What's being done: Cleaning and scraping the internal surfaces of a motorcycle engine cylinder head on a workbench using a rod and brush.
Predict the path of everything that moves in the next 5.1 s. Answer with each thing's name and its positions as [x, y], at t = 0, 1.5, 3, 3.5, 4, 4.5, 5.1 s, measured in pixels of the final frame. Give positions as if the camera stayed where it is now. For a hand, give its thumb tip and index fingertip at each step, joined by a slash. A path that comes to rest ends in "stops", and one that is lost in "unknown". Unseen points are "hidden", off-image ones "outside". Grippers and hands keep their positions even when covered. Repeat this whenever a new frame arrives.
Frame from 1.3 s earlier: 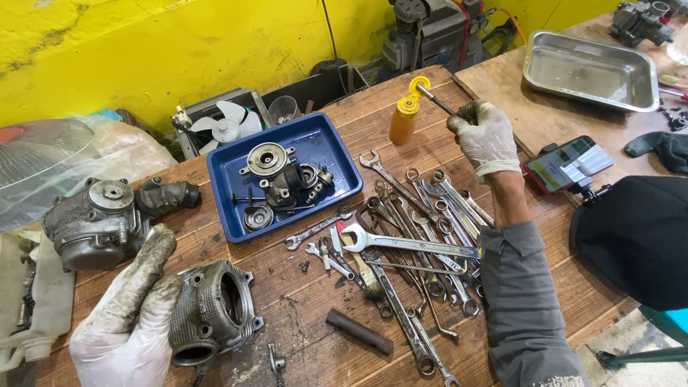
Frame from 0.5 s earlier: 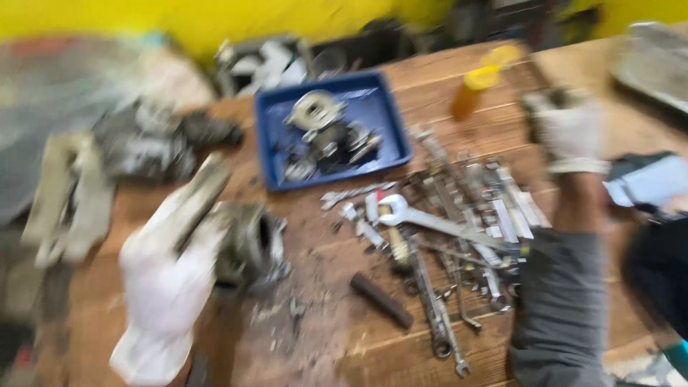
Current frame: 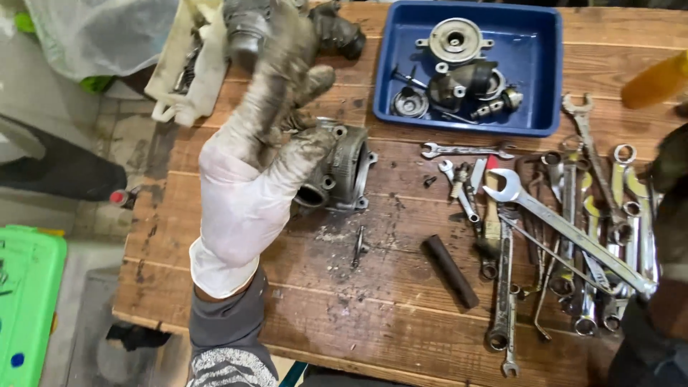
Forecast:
grey metal cylinder head: [331, 167] [332, 169] [320, 170] [325, 174] [329, 177] [330, 177] [330, 183]
long thin steel rod: hidden [369, 218] [330, 217] [326, 231] [328, 232] [331, 229] [382, 213]
left hand: [326, 144]/[281, 52] [302, 169]/[292, 143] [286, 157]/[280, 139] [293, 165]/[283, 145] [299, 167]/[292, 151] [301, 167]/[293, 155] [295, 214]/[271, 177]
right hand: [673, 135]/[676, 154] [410, 247]/[395, 237] [360, 242]/[349, 228] [347, 257]/[352, 267] [348, 262]/[341, 250] [352, 261]/[349, 252] [408, 225]/[415, 221]

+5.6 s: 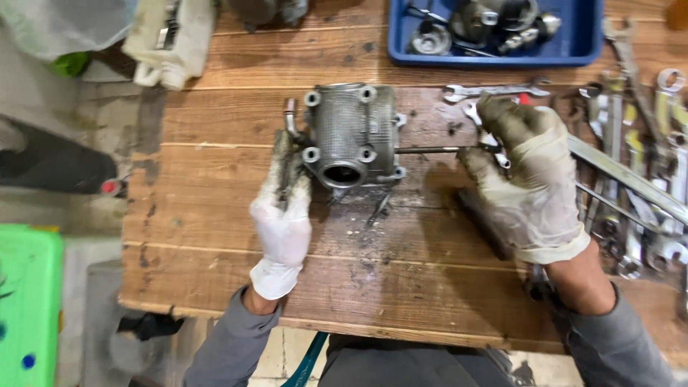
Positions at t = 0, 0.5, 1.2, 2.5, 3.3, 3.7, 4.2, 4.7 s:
small metal rocker arm: [381, 206] [381, 206] [377, 210] [372, 225] [345, 182] [343, 171] [342, 160] [341, 157]
left hand: [305, 177]/[280, 139] [283, 180]/[239, 147] [368, 238]/[360, 213] [357, 238]/[366, 240] [339, 212]/[337, 205] [331, 194]/[328, 192] [342, 179]/[333, 190] [338, 180]/[329, 183]
right hand: [474, 150]/[485, 104] [406, 221]/[407, 211] [388, 226]/[385, 207] [365, 225]/[371, 208] [375, 206]/[385, 179] [389, 202]/[396, 179] [391, 212]/[395, 191] [364, 245]/[361, 198]

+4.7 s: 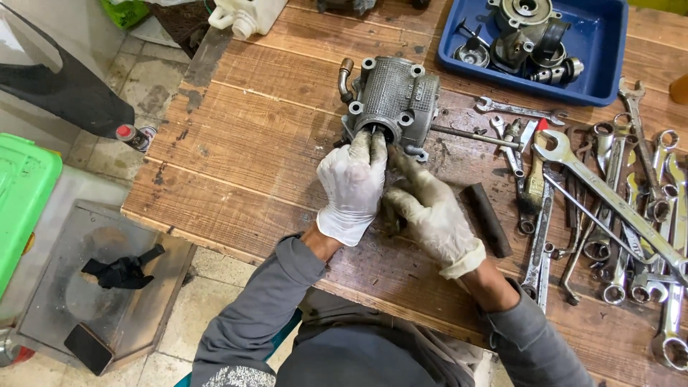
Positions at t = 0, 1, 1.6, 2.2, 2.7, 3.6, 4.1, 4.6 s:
left hand: [376, 135]/[366, 137] [379, 138]/[373, 151] [376, 138]/[367, 138] [380, 134]/[369, 136] [380, 135]/[380, 138] [374, 131]/[380, 133] stops
right hand: [388, 189]/[394, 151] [425, 186]/[417, 167] [389, 187]/[387, 148] [386, 196]/[382, 148] [381, 205]/[374, 143] [365, 200]/[361, 135] [508, 149]/[516, 116] [500, 141]/[496, 137]

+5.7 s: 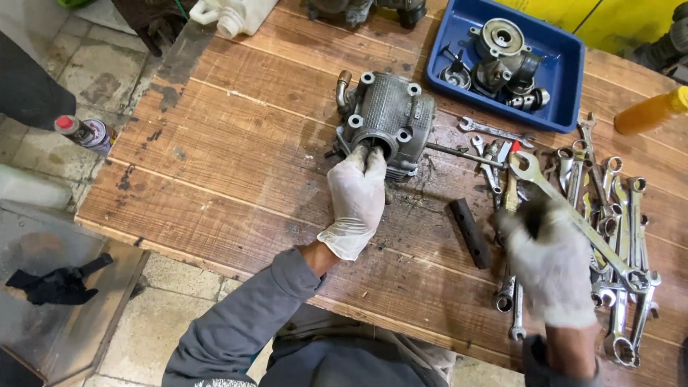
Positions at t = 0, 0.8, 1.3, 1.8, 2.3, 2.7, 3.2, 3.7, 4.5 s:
dark rusty metal pipe: [470, 232] [507, 181] [504, 179] [505, 180] [522, 183] [505, 178] stops
left hand: [377, 149]/[381, 155] [374, 146]/[376, 142] [374, 146]/[375, 144] [373, 145]/[371, 151] [373, 143]/[371, 152] [372, 144]/[370, 149] stops
right hand: [498, 218]/[507, 211] [507, 197]/[502, 198] [496, 194]/[495, 196] [496, 196]/[497, 198] [505, 193]/[509, 201] [501, 194]/[503, 201] [500, 195]/[504, 200] [496, 194]/[500, 196] [493, 191]/[495, 192]

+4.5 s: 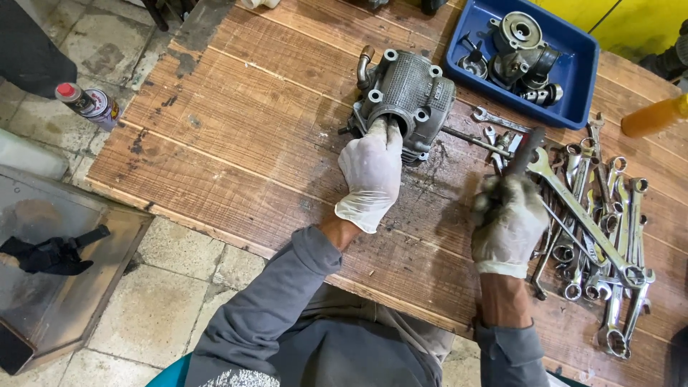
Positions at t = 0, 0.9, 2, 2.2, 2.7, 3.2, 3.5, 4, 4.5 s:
dark rusty metal pipe: [521, 159] [531, 169] [515, 161] [509, 164] [520, 166] [513, 165] [510, 164] [508, 166] [514, 168]
right hand: [508, 177]/[509, 178] [511, 180]/[512, 183] [502, 179]/[503, 182] [501, 180]/[502, 185] [501, 179]/[504, 182] [493, 182]/[494, 181] stops

